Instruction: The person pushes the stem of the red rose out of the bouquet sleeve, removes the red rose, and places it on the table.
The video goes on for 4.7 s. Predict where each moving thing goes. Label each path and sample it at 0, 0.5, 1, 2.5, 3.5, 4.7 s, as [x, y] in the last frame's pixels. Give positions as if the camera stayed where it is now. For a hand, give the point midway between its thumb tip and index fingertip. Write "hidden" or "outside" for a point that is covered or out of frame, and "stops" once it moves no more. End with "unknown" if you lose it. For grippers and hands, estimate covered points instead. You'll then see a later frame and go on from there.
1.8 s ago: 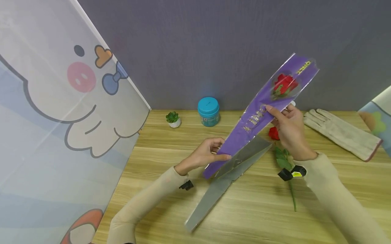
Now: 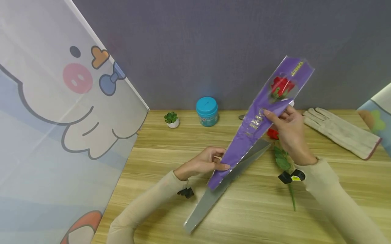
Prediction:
purple bouquet sleeve: [257, 123] [252, 124] [247, 128] [256, 127] [256, 127] [252, 135]
red rose with long bare stem: [282, 87] [277, 88] [272, 82] [298, 70] [300, 68] [289, 76]
right hand: [271, 106] [265, 110] [255, 119] [269, 115] [271, 114] [265, 122]

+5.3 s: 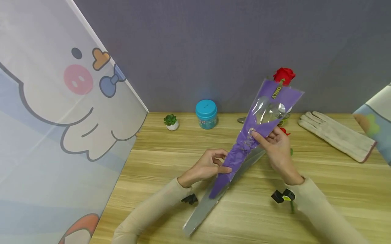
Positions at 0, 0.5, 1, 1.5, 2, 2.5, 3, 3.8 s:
purple bouquet sleeve: [247, 139] [243, 141] [240, 142] [240, 143] [243, 144] [251, 141] [252, 141] [245, 147]
red rose with long bare stem: [283, 77] [270, 71] [265, 70] [260, 70] [267, 68] [290, 54] [294, 52] [283, 61]
left hand: [233, 168] [233, 167] [233, 166] [234, 167] [236, 169] [234, 176] [234, 172] [241, 161]
right hand: [259, 129] [251, 134] [248, 136] [247, 138] [252, 136] [264, 127] [265, 127] [258, 132]

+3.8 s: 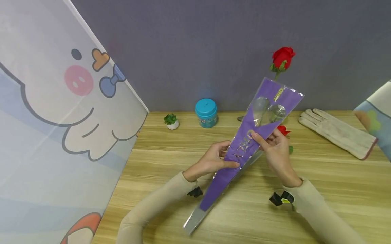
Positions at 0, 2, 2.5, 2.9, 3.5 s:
purple bouquet sleeve: [244, 145] [246, 155] [246, 155] [245, 150] [242, 148]
red rose with long bare stem: [282, 59] hidden [288, 90] [303, 84] [326, 75]
left hand: [241, 160] [239, 174] [240, 174] [237, 164] [230, 157]

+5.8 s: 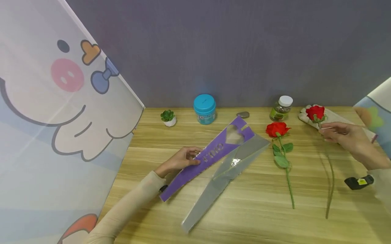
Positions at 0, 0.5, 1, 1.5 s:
red rose with long bare stem: [316, 114] [304, 126] [299, 129] [299, 129]
right hand: [327, 129] [315, 141] [309, 143] unknown

